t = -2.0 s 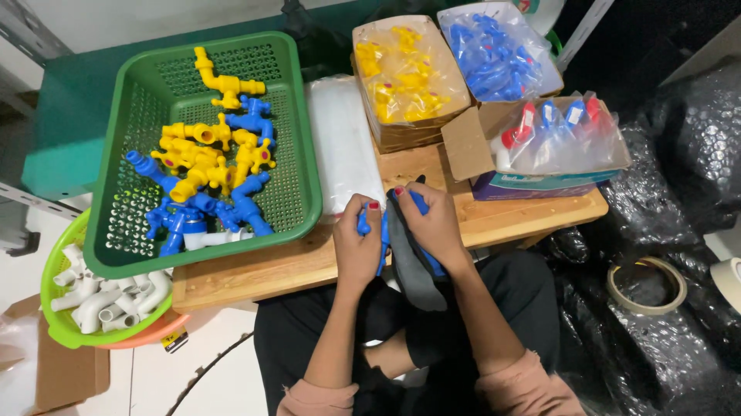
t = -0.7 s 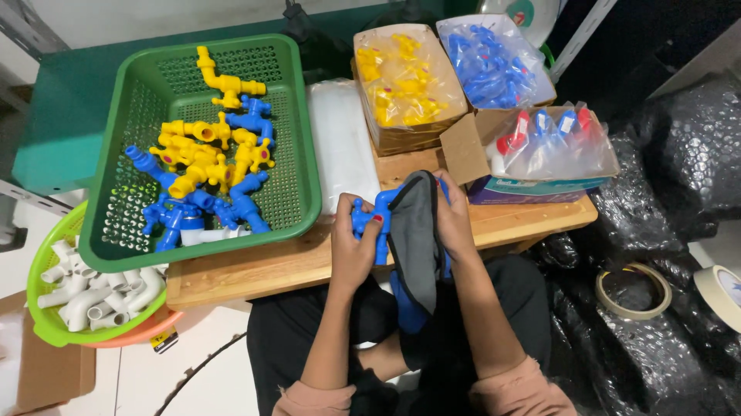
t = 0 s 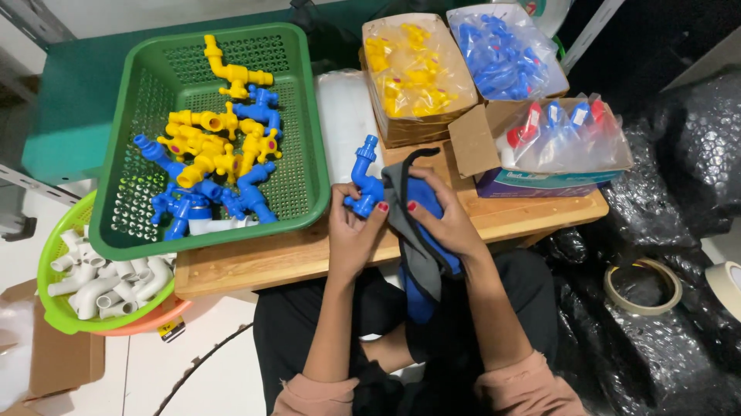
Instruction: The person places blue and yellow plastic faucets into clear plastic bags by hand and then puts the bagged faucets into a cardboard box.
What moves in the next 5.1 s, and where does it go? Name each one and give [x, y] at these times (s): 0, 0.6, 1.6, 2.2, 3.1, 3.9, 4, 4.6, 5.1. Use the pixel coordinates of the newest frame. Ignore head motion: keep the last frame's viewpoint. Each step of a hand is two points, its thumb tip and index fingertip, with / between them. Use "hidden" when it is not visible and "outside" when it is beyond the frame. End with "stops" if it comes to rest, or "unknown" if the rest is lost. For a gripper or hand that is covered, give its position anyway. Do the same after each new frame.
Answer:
blue plastic faucet: [368, 188] [362, 185] [380, 194] [384, 194] [388, 193] [390, 194] [396, 203] [393, 195] [381, 192]
blue and gray cloth: [420, 233] [414, 229] [416, 239] [414, 239] [414, 243] [420, 245] [431, 248] [425, 244] [425, 238]
left hand: [379, 205]/[356, 202] [373, 204]/[357, 174] [385, 208]/[383, 188] [374, 193]/[377, 188] [377, 198]/[372, 175] [385, 201]/[385, 180] [394, 212]/[393, 189] [391, 204]/[390, 181] [373, 197]/[380, 183]
right hand: [406, 203]/[404, 171] [404, 213]/[412, 171] [414, 203]/[422, 187] [408, 211]/[422, 198] [419, 214]/[434, 203] [434, 190]/[431, 200] [418, 176]/[417, 183] [438, 193]/[436, 202] [418, 210]/[430, 201]

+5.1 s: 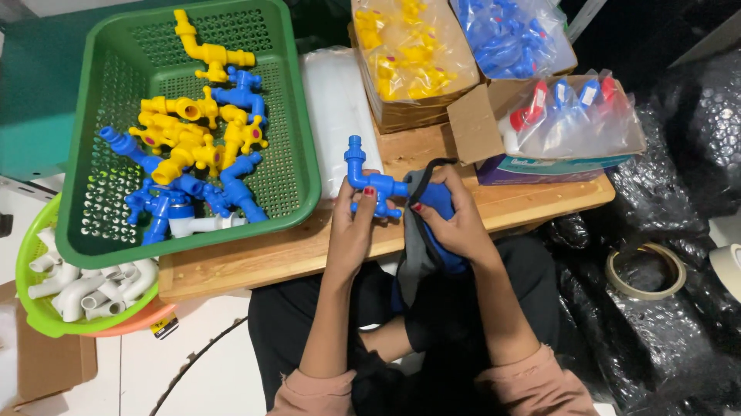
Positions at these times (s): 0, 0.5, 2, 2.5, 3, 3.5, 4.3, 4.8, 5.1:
blue plastic faucet: [377, 184] [387, 205] [384, 225] [382, 230] [395, 235] [388, 226] [397, 202] [381, 198] [386, 206]
blue and gray cloth: [425, 231] [435, 243] [425, 224] [419, 229] [430, 237] stops
left hand: [369, 189]/[376, 173] [376, 213]/[373, 187] [375, 210]/[391, 202] [374, 211]/[389, 204] [392, 222]/[401, 205] [355, 197]/[389, 188] [401, 216]/[392, 177] [386, 190]/[377, 191] [384, 206]/[376, 203]
right hand: [417, 201]/[430, 191] [449, 172]/[438, 171] [423, 196]/[436, 175] [425, 209]/[412, 176] [433, 189]/[421, 193] [431, 201]/[433, 187] [457, 172]/[457, 185] [430, 196]/[436, 181] [455, 168]/[446, 186]

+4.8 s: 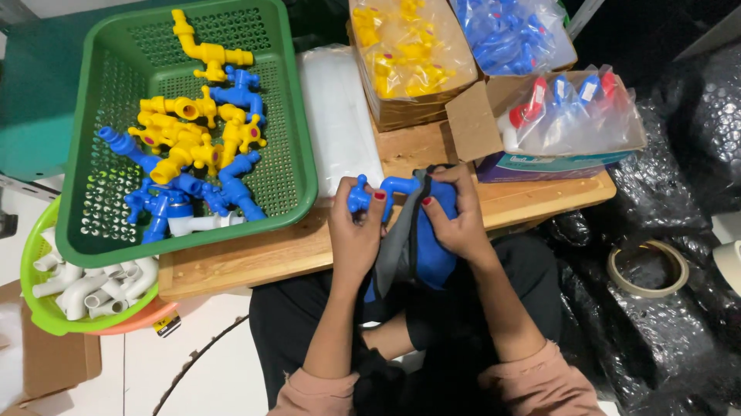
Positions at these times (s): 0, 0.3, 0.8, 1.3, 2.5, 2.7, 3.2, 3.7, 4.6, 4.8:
blue plastic faucet: [377, 196] [382, 204] [381, 207] [382, 206] [370, 201] [376, 200] [382, 200] [383, 201] [407, 207] [406, 207]
left hand: [382, 188]/[374, 190] [381, 204]/[372, 202] [370, 200]/[376, 205] [385, 202]/[387, 206] [372, 195]/[373, 203] [381, 200]/[381, 204] [387, 202]/[388, 207] [390, 200]/[391, 206] [363, 206]/[365, 226] [383, 201]/[391, 231]
right hand: [427, 193]/[433, 179] [452, 165]/[443, 184] [446, 183]/[450, 153] [401, 197]/[397, 193] [401, 210]/[392, 181] [404, 206]/[398, 188] [423, 188]/[412, 170] [409, 196]/[411, 197] [444, 177]/[443, 185] [444, 182]/[442, 187]

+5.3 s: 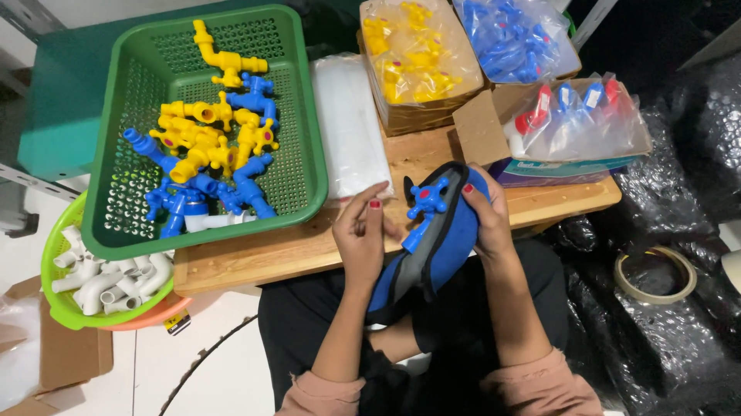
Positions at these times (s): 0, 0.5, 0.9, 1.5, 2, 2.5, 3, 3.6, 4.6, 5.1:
blue plastic faucet: [426, 208] [429, 210] [428, 209] [428, 210] [422, 209] [399, 212] [397, 224] stops
blue and gray cloth: [440, 240] [442, 240] [441, 240] [440, 240] [439, 239] [432, 240] [426, 260] stops
left hand: [377, 200]/[386, 181] [378, 220]/[359, 170] [378, 218]/[344, 157] [390, 215]/[392, 182] [387, 224]/[397, 214] [430, 229]/[410, 179] [424, 252]/[417, 199] stops
right hand: [464, 178]/[460, 183] [466, 182]/[462, 184] [464, 182]/[460, 181] [466, 183]/[460, 183] [461, 184]/[457, 183] [465, 200]/[429, 169] [455, 204]/[478, 215] [437, 204]/[438, 219] [440, 199]/[425, 188] [441, 194]/[460, 135]

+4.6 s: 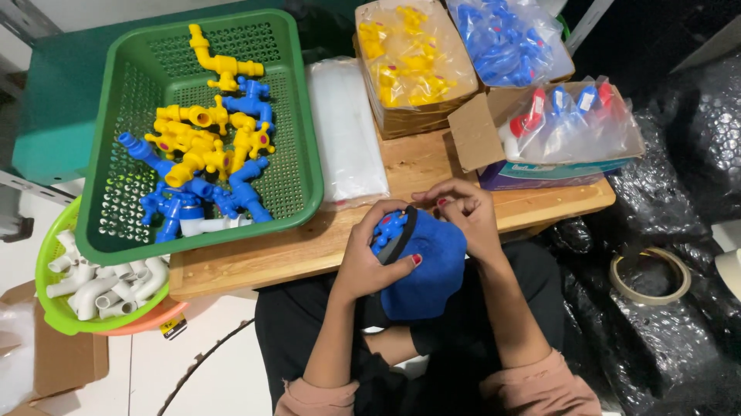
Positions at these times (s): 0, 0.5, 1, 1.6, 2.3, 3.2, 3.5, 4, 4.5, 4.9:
blue plastic faucet: [390, 229] [393, 226] [377, 206] [394, 210] [392, 212] [386, 194] stops
blue and gray cloth: [420, 263] [422, 260] [418, 237] [423, 241] [422, 241] [425, 235] stops
left hand: [419, 255]/[408, 202] [420, 253]/[410, 203] [407, 220]/[380, 184] [393, 223]/[404, 193] [409, 215]/[397, 194] [395, 192]/[384, 182] [398, 192]/[386, 184] [400, 191]/[390, 184] [399, 193]/[396, 194] [396, 192]/[391, 189]
right hand: [435, 202]/[420, 191] [436, 197]/[454, 138] [456, 204]/[422, 174] [429, 197]/[422, 190] [422, 201]/[422, 202] [431, 186]/[428, 166] [432, 186]/[431, 165] [433, 189]/[434, 165] [432, 178]/[439, 185] [431, 179]/[433, 172]

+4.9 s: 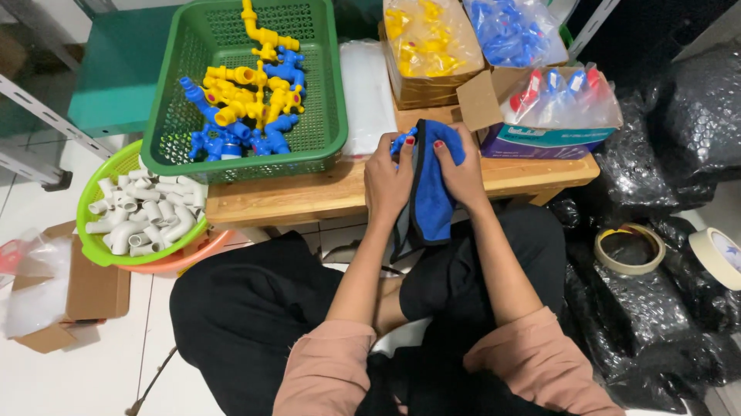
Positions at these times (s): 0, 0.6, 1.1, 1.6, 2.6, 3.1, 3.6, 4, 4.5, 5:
blue plastic faucet: [403, 142] [394, 148] [399, 152] [392, 154] [401, 147] [404, 155] [399, 157] [404, 153] [401, 158] [393, 155]
left hand: [408, 138]/[403, 141] [406, 144]/[394, 144] [392, 142]/[386, 136] [377, 147]/[381, 140] [390, 145]/[393, 134] [389, 147]/[397, 155] [390, 146]/[387, 116] [379, 152]/[355, 125] [402, 164]/[381, 129] [399, 169]/[373, 125]
right hand: [438, 138]/[440, 132] [424, 157]/[438, 149] [457, 127]/[447, 126] [420, 152]/[427, 132] [452, 146]/[454, 161] [450, 155]/[454, 158] [437, 168]/[440, 147] [448, 175]/[458, 161] [469, 153]/[463, 158] [408, 185]/[417, 146]

